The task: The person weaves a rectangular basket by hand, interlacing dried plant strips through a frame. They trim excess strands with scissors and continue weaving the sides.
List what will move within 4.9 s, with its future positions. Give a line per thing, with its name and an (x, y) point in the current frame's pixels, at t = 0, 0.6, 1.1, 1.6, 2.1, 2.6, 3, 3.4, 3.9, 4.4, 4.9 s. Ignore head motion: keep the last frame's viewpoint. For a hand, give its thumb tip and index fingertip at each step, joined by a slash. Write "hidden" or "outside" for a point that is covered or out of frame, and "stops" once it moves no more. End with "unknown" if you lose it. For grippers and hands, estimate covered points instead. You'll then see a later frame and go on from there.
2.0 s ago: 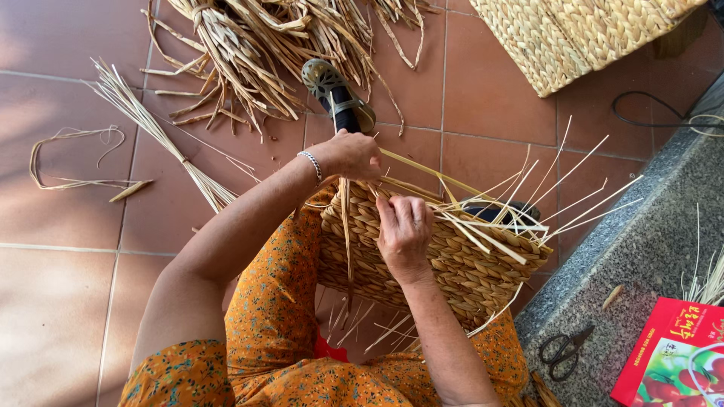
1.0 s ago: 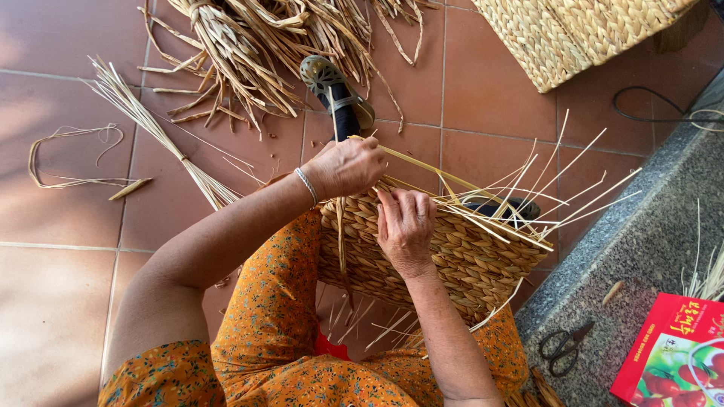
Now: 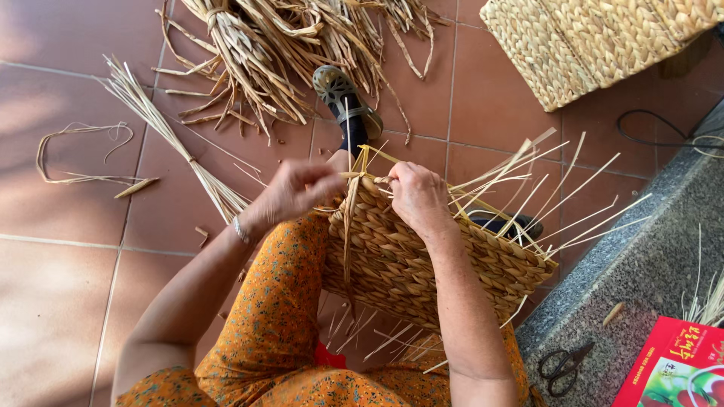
left hand: (340, 186)/(343, 183) (354, 171)/(352, 159) (368, 180)/(373, 173) (361, 165)/(362, 155) (375, 191)/(374, 177) (379, 178)/(373, 174) (381, 169)/(375, 163) (387, 184)/(391, 184) (383, 212)/(382, 196) (365, 202)/(374, 191) (381, 185)/(396, 151)
right hand: (392, 177)/(392, 179) (348, 153)/(346, 150) (370, 215)/(380, 200) (363, 203)/(373, 179) (391, 200)/(400, 194) (386, 203)/(397, 216) (387, 208)/(398, 213) (373, 214)/(382, 215) (411, 209)/(417, 209) (400, 197)/(418, 206) (409, 213)/(421, 216)

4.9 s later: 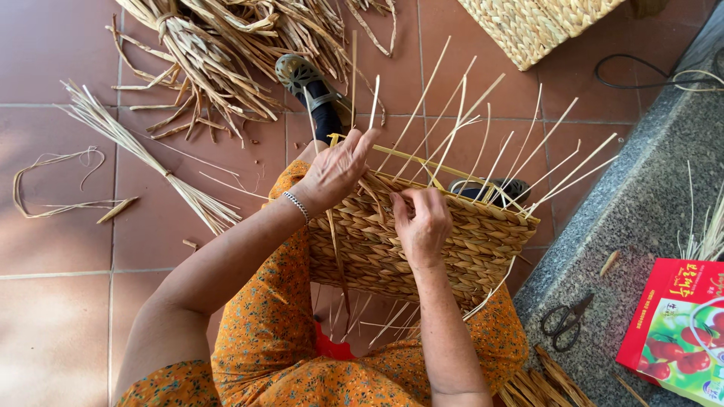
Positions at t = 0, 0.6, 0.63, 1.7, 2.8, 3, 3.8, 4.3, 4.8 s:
left hand: (362, 170)/(371, 133) (365, 194)/(378, 184) (366, 195)/(376, 183) (374, 162)/(370, 153) (393, 191)/(384, 185) (394, 194)/(384, 185) (387, 163)/(381, 163) (377, 198)/(396, 186) (373, 190)/(388, 178)
right hand: (394, 194)/(407, 195) (389, 188)/(392, 187) (389, 187)/(393, 188) (386, 188)/(393, 201) (410, 187)/(413, 190) (411, 189)/(410, 192) (396, 188)/(404, 202) (397, 190)/(407, 198) (392, 198)/(397, 185)

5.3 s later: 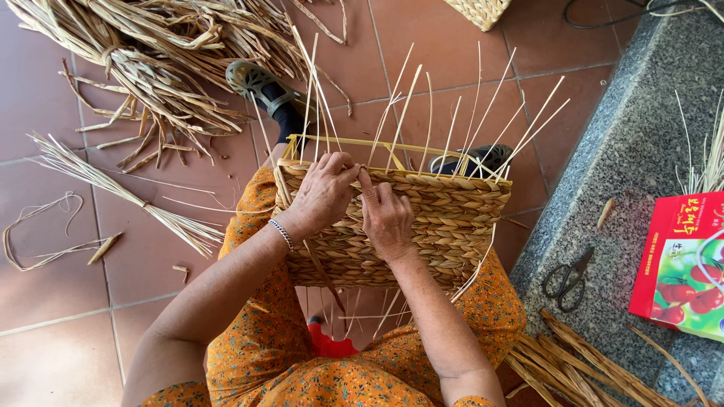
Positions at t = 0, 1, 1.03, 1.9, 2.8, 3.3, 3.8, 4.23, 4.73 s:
woven rectangular basket: (390, 224) (392, 223) (392, 222) (375, 224) (328, 199) (327, 182) (328, 178) (344, 198) (386, 218)
single dried plant strip: hidden hidden hidden hidden hidden hidden hidden (538, 372) (469, 233)
left hand: (345, 185)/(357, 168) (355, 170)/(356, 168) (355, 170)/(356, 168) (348, 165)/(345, 170) (279, 149)/(279, 147) (273, 150)/(275, 148) (278, 150)/(281, 149) (289, 151)/(292, 149) (309, 174)/(314, 169)
right hand: (364, 191)/(360, 168) (376, 179)/(383, 180) (376, 177)/(383, 181) (406, 202)/(411, 195) (527, 324)/(528, 323) (513, 378)/(521, 378) (510, 366)/(518, 360) (533, 363)/(541, 366) (455, 228)/(460, 223)

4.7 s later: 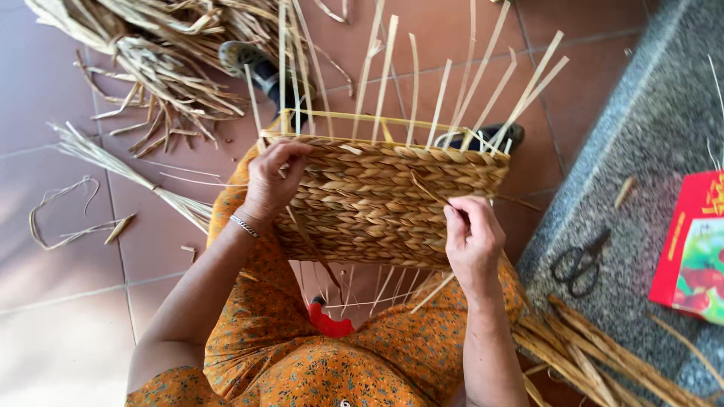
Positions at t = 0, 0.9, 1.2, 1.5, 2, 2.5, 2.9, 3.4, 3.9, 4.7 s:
single dried plant strip: (464, 211) (441, 177) (437, 178) (430, 174) (428, 179) (417, 176) (438, 186) (430, 158) (432, 171) (437, 172)
left hand: (303, 154)/(308, 148) (342, 162)/(347, 151) (334, 153)/(340, 146) (339, 155)/(337, 147) (335, 151)/(334, 142) (343, 195)/(361, 168) (326, 152)/(325, 133) (326, 168)/(326, 160) (326, 183)/(327, 169) (341, 167)/(350, 147)
right hand: (450, 206)/(454, 201) (406, 164)/(412, 159) (394, 167)/(400, 162) (389, 160)/(394, 155) (375, 164)/(384, 154) (365, 151)/(371, 151) (380, 200)/(380, 183) (404, 145)/(407, 144) (342, 154)/(349, 152) (356, 154)/(367, 149)

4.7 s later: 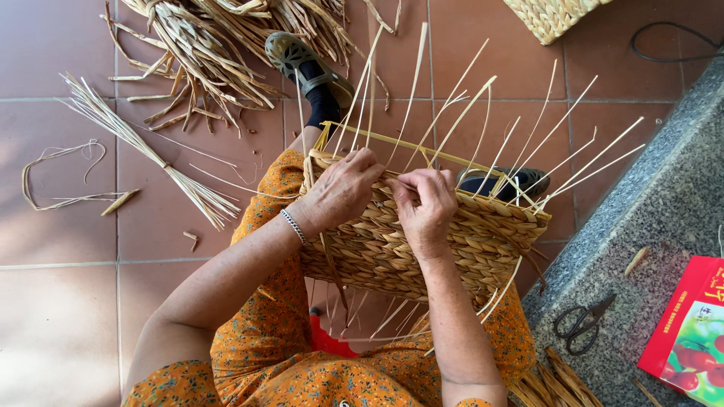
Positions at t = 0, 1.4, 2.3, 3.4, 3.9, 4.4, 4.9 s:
left hand: (367, 186)/(381, 168) (373, 164)/(373, 163) (379, 187)/(400, 171) (401, 176)/(389, 172) (376, 173)/(395, 153) (378, 163)/(383, 152) (360, 172)/(375, 141)
right hand: (387, 178)/(400, 175) (391, 182)/(405, 189) (428, 196)/(427, 190) (442, 196)/(442, 197) (426, 158)/(430, 158) (408, 235)/(411, 221) (440, 216)/(440, 206)

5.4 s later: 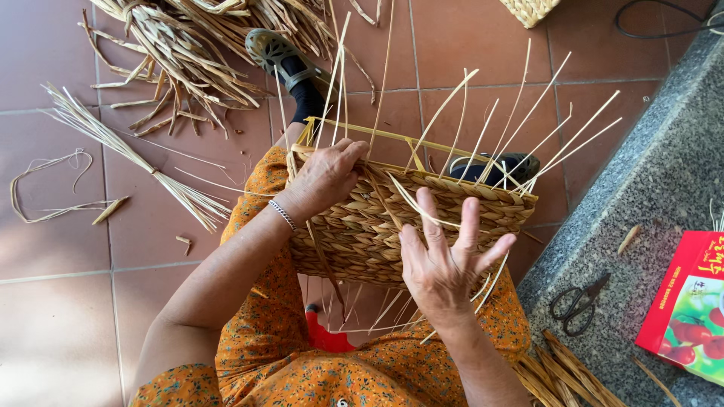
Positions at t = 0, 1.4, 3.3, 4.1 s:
woven rectangular basket: (405, 224) (421, 213) (411, 218) (416, 212)
tied bundle of brown dried stalks: (135, 17) (135, 17) (137, 133) (111, 292)
tied bundle of pale dried stalks: (217, 11) (217, 11) (217, 11) (197, 150)
bundle of thin white sticks: (154, 171) (154, 171) (122, 245) (38, 382)
left hand: (353, 174)/(363, 150) (392, 157)/(392, 149) (166, 221)/(160, 216) (226, 203)/(187, 174)
right hand: (405, 224)/(412, 235) (406, 172)/(415, 176) (464, 196)/(475, 196) (453, 178)/(467, 171)

